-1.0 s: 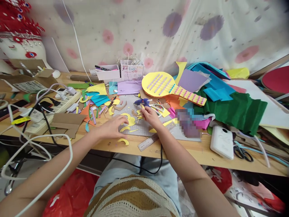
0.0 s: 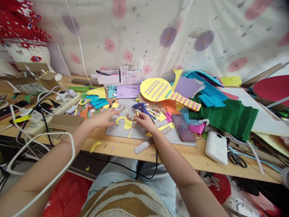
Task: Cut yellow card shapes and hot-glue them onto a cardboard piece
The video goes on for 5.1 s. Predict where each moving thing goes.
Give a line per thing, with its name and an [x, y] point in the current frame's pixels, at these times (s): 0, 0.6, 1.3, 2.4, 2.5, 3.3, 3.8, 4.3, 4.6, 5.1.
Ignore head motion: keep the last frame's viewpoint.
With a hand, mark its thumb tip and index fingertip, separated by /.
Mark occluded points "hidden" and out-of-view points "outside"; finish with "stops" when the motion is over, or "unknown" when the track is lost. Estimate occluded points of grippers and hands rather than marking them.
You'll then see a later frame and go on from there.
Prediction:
blue hot glue gun: [140, 107] [140, 107] [140, 107] [140, 107] [140, 107] [140, 107] [146, 106] [146, 104] [141, 107] [138, 106]
curved brown cardboard piece: [129, 117] [129, 117] [127, 115] [127, 110] [128, 113] [127, 113] [126, 112] [128, 114] [128, 112] [130, 114]
yellow C-shaped card cutout: [120, 119] [120, 112] [122, 124] stops
yellow-faced cardboard crescent: [95, 145] [93, 139] [90, 130] stops
left hand: [114, 123]/[118, 116] [118, 103]/[118, 103] [125, 108]/[125, 113] [125, 111]/[120, 105] [130, 112]/[126, 108] unknown
right hand: [134, 117]/[136, 119] [134, 116]/[134, 119] [134, 114]/[135, 117] [137, 118]/[136, 116] [134, 117]/[133, 116] [133, 118]/[137, 120] [146, 112]/[151, 111] [148, 111]/[151, 108] [145, 113]/[148, 108] [139, 111]/[141, 107]

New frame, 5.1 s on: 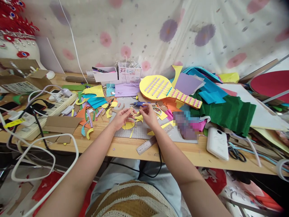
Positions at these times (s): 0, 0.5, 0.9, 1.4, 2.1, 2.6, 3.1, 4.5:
blue hot glue gun: [140, 105] [142, 105] [142, 105] [146, 99] [152, 98] [145, 106] stops
right hand: [140, 110]/[141, 106] [134, 111]/[134, 112] [153, 104]/[153, 111] [150, 104]/[152, 104] [149, 105]/[148, 105] [142, 110]/[143, 116] [142, 111]/[144, 117] [143, 110]/[146, 116]

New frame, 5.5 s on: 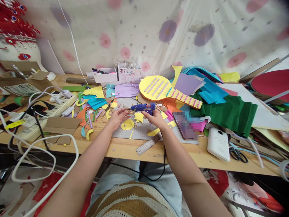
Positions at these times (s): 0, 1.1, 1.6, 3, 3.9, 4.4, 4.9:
blue hot glue gun: [144, 108] [145, 108] [146, 107] [148, 106] [149, 105] stops
left hand: [128, 112]/[127, 110] [124, 108]/[124, 107] stops

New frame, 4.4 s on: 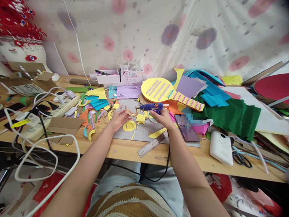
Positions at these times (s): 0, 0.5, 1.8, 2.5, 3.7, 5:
curved brown cardboard piece: [132, 114] [132, 113] [131, 113] [131, 113] [131, 112] [123, 105]
left hand: [128, 112]/[129, 112] [127, 110]/[129, 111] [127, 110]/[129, 111] [128, 111]/[129, 111] [130, 113]/[130, 111] [119, 105]/[120, 105]
right hand: [150, 111]/[152, 116] [150, 111]/[153, 115] [149, 113]/[151, 115] [148, 114]/[149, 115] [146, 114]/[146, 114] [148, 109]/[149, 112]

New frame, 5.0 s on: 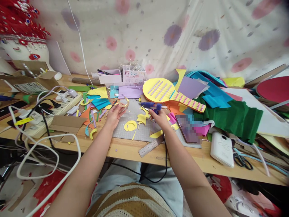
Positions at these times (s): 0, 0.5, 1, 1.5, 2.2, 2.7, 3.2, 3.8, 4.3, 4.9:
blue hot glue gun: [151, 106] [145, 108] stops
curved brown cardboard piece: [124, 105] [125, 106] [125, 107] [122, 107] [118, 105] [120, 106] [122, 107] [124, 107] [127, 106] [131, 106]
yellow C-shaped card cutout: [126, 125] [126, 125] [126, 125] [123, 126] [123, 125] [135, 114] [131, 118] [136, 123] [141, 125] [138, 112]
rounded yellow card offcut: [131, 125] [131, 125] [131, 125] [129, 127] [129, 128] [135, 120] [126, 124] stops
left hand: [121, 105]/[121, 105] [122, 105]/[122, 105] [118, 104]/[122, 105] [115, 103]/[119, 104] [112, 103]/[116, 104] [114, 103]/[118, 103] [114, 105]/[118, 105] [118, 105]/[120, 105] [123, 108]/[124, 107] [127, 110]/[127, 108]
right hand: [149, 109]/[150, 113] [144, 113]/[149, 109] [139, 123]/[131, 123] [135, 124]/[129, 125] [127, 124]/[127, 124] [134, 119]/[135, 113] [133, 120]/[134, 113] [137, 119]/[138, 116] [137, 121]/[136, 120] [137, 116]/[135, 116]

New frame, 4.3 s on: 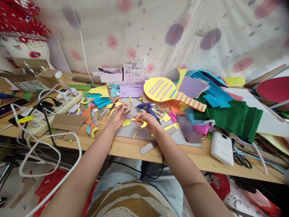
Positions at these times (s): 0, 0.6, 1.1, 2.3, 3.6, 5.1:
curved brown cardboard piece: [129, 105] [132, 105] [135, 108] stops
yellow C-shaped card cutout: [142, 123] [139, 110] [141, 105] [138, 104] stops
left hand: [125, 106]/[125, 105] [129, 109]/[128, 107] [132, 112]/[132, 110] [134, 115]/[133, 110] [134, 115]/[133, 110] [133, 112]/[134, 112]
right hand: [139, 119]/[138, 119] [139, 115]/[137, 114] [142, 110]/[144, 111] [139, 109]/[144, 110] [138, 109]/[142, 111] [136, 109]/[138, 110]

